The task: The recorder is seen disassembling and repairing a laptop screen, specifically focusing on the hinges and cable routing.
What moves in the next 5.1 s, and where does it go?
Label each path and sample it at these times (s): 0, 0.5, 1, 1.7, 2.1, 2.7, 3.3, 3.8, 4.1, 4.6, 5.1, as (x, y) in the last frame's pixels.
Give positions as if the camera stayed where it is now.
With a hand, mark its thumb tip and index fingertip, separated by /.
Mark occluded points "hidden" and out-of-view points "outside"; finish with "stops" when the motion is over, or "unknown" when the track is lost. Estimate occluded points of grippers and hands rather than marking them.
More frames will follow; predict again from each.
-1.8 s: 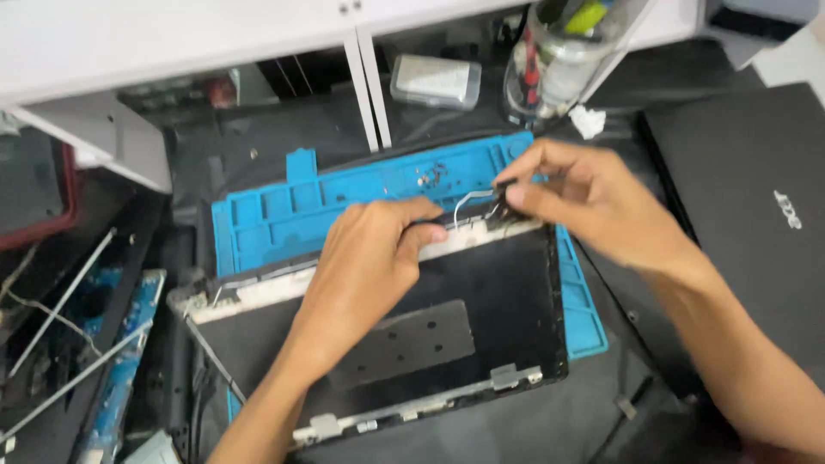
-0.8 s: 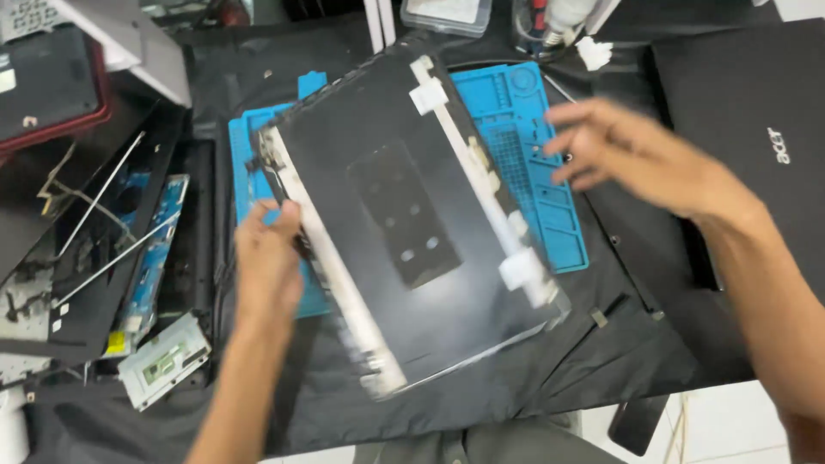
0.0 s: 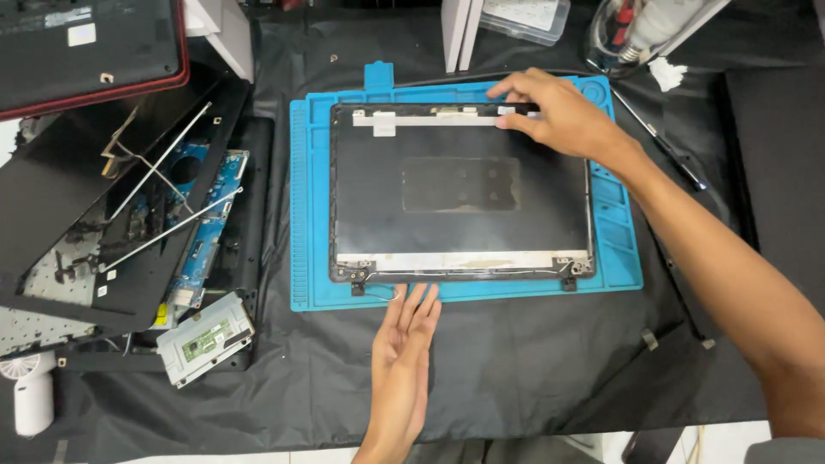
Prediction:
black laptop lid back cover: (462, 188) (427, 150) (427, 150) (473, 188) (461, 188) stops
flat black LCD panel: (71, 187) (71, 187) (71, 187) (71, 187) (71, 187) (90, 191) (86, 202) (154, 213) (299, 162) (641, 144) (774, 166)
thin grey display cable: (142, 161) (142, 161) (142, 161) (142, 161) (142, 161) (142, 161) (151, 178) (239, 190) (382, 182) (647, 208) (812, 223)
left hand: (422, 317)/(403, 283) (418, 298)/(426, 281) (480, 288)/(489, 278) (472, 276)/(478, 266) (242, 221)/(275, 244) (20, 295)/(57, 273) (38, 320)/(63, 330) (112, 375)/(127, 373) (201, 300)/(140, 278) (551, 236)/(551, 216) (651, 221)/(663, 218)

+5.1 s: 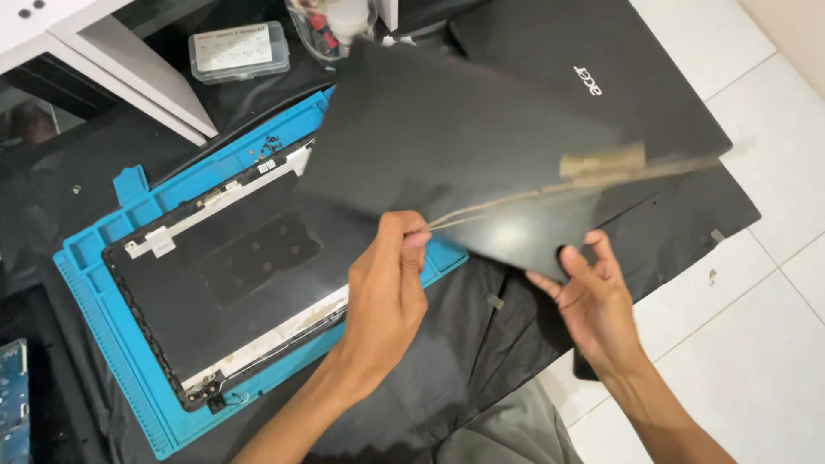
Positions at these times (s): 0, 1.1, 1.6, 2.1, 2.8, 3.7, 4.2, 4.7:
black laptop lid back cover: (258, 264) (258, 264) (258, 264) (258, 264) (258, 264) (258, 264) (285, 250) (289, 247)
flat black LCD panel: (464, 161) (194, 126) stops
thin grey display cable: (516, 200) (240, 258) (117, 257) (157, 231) (109, 318) (161, 429) (192, 415) (247, 397)
left hand: (414, 239)/(420, 233) (296, 303)/(295, 280) (184, 305)/(149, 234) (181, 249)/(153, 221) outside (65, 235)/(60, 210) (93, 218)/(93, 210) (136, 221)/(128, 212)
right hand: (566, 257)/(576, 243) (424, 311)/(412, 255) (246, 269)/(196, 211) (231, 205)/(224, 206) (268, 107)/(268, 103) (195, 252)/(161, 251) (254, 194)/(243, 154) (243, 205)/(226, 158)

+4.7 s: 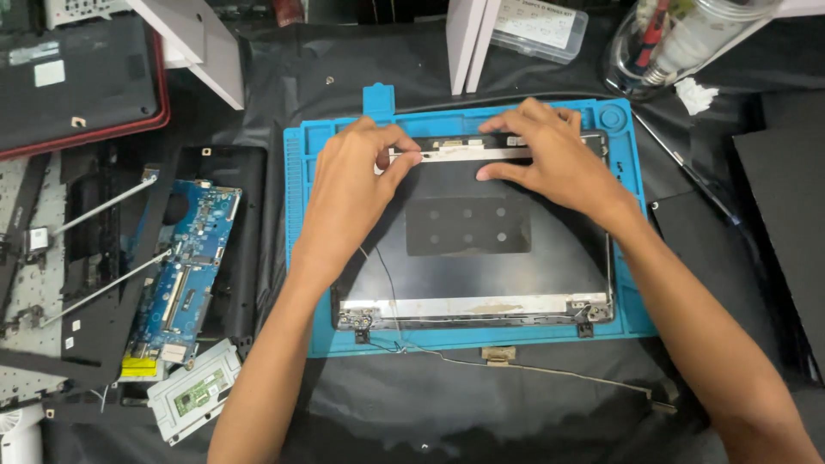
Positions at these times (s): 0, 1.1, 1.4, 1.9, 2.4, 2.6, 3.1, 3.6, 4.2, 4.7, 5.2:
black laptop lid back cover: (469, 229) (494, 260) stops
left hand: (414, 158)/(411, 148) (445, 206)/(434, 185) (458, 235)/(455, 213) (472, 268)/(498, 232) (453, 207)/(458, 186) (451, 197)/(451, 179) (464, 211)/(455, 190) (480, 227)/(441, 199) (464, 218)/(442, 200) (462, 207)/(462, 188) (450, 209)/(451, 183)
right hand: (480, 180)/(485, 132) (553, 206)/(563, 156) (556, 199)/(564, 150) (561, 199)/(568, 151) (557, 199)/(566, 148) (557, 195)/(568, 147) (556, 199)/(567, 151) (556, 198)/(567, 152) (554, 199)/(567, 151) (556, 201)/(567, 155) (553, 206)/(563, 158)

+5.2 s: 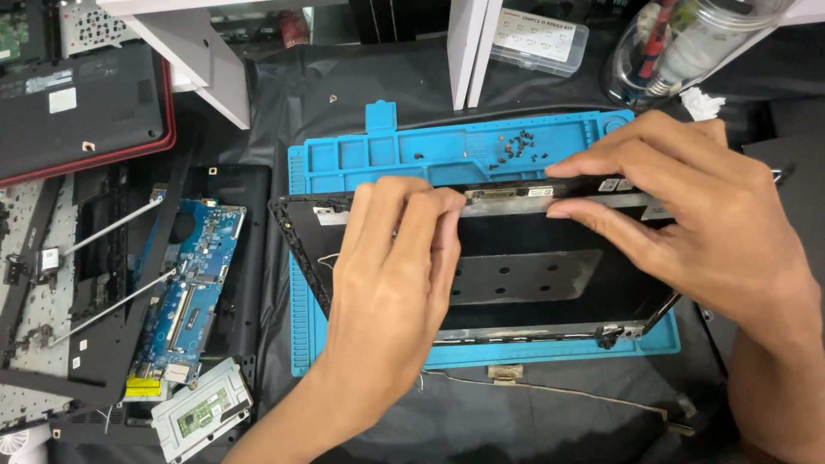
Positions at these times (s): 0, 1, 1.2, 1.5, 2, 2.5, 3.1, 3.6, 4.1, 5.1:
left hand: (453, 223)/(453, 197) (452, 222)/(452, 197) (453, 225)/(453, 199) (452, 223)/(452, 200) (450, 222)/(453, 201) (452, 222)/(452, 201) (453, 219)/(457, 194) (458, 215)/(456, 192) (457, 226)/(461, 190) (452, 230)/(463, 183)

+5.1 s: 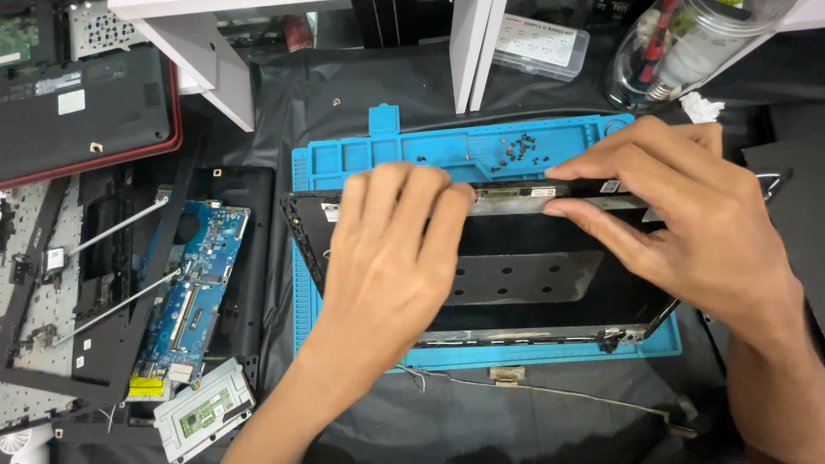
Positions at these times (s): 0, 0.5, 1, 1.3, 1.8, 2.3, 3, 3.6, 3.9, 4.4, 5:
black laptop lid back cover: (503, 275) (516, 292) (519, 282) (520, 279) (514, 275) (515, 273) (516, 272) (516, 272) (513, 276) (500, 282) (488, 252)
left hand: (450, 228)/(461, 181) (461, 264)/(452, 240) (460, 257)/(448, 235) (458, 252)/(449, 230) (459, 242)/(444, 224) (457, 241)/(445, 222) (460, 238)/(444, 220) (457, 238)/(443, 219) (457, 236)/(442, 220) (454, 230)/(434, 218) (409, 180)/(401, 177)
right hand: (557, 216)/(567, 174) (568, 262)/(579, 224) (497, 386)/(497, 248) (490, 388)/(482, 253) (488, 390)/(484, 238) (487, 389)/(491, 232) (487, 402)/(479, 234) (483, 388)/(474, 242) (484, 354)/(476, 239) (615, 199)/(622, 142) (567, 126)/(565, 109)

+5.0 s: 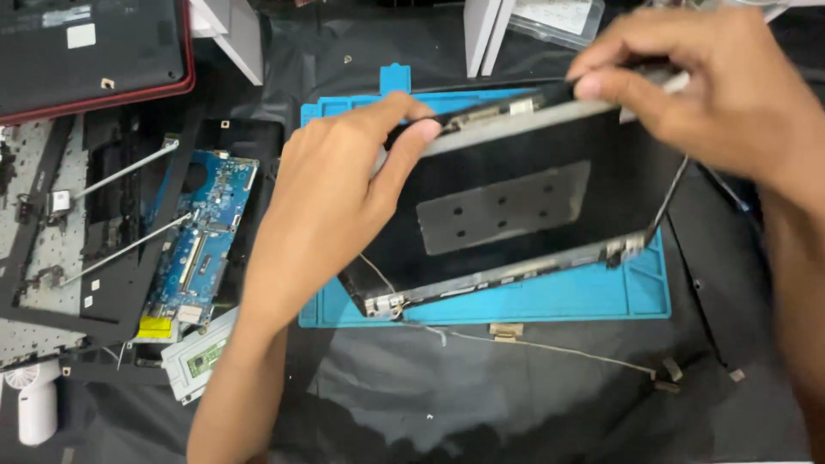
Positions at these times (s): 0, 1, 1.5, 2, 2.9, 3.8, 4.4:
black laptop lid back cover: (503, 209) (571, 305) (553, 98) (559, 54) (576, 72) (571, 75) (586, 76)
thin grey display cable: (462, 335) (535, 430) (662, 243) (682, 147) (680, 164) (675, 167) (685, 174)
left hand: (430, 126)/(421, 126) (489, 331)/(499, 266) (465, 196)/(452, 144) (446, 142)/(469, 108) (482, 221)/(468, 129) (480, 179)/(483, 135) (482, 183)/(480, 134)
right hand: (591, 82)/(590, 66) (571, 185)/(543, 157) (754, 138)/(739, 123) (526, 246)/(538, 215) (530, 225)/(538, 192) (518, 214)/(518, 190) (535, 184)/(538, 166)

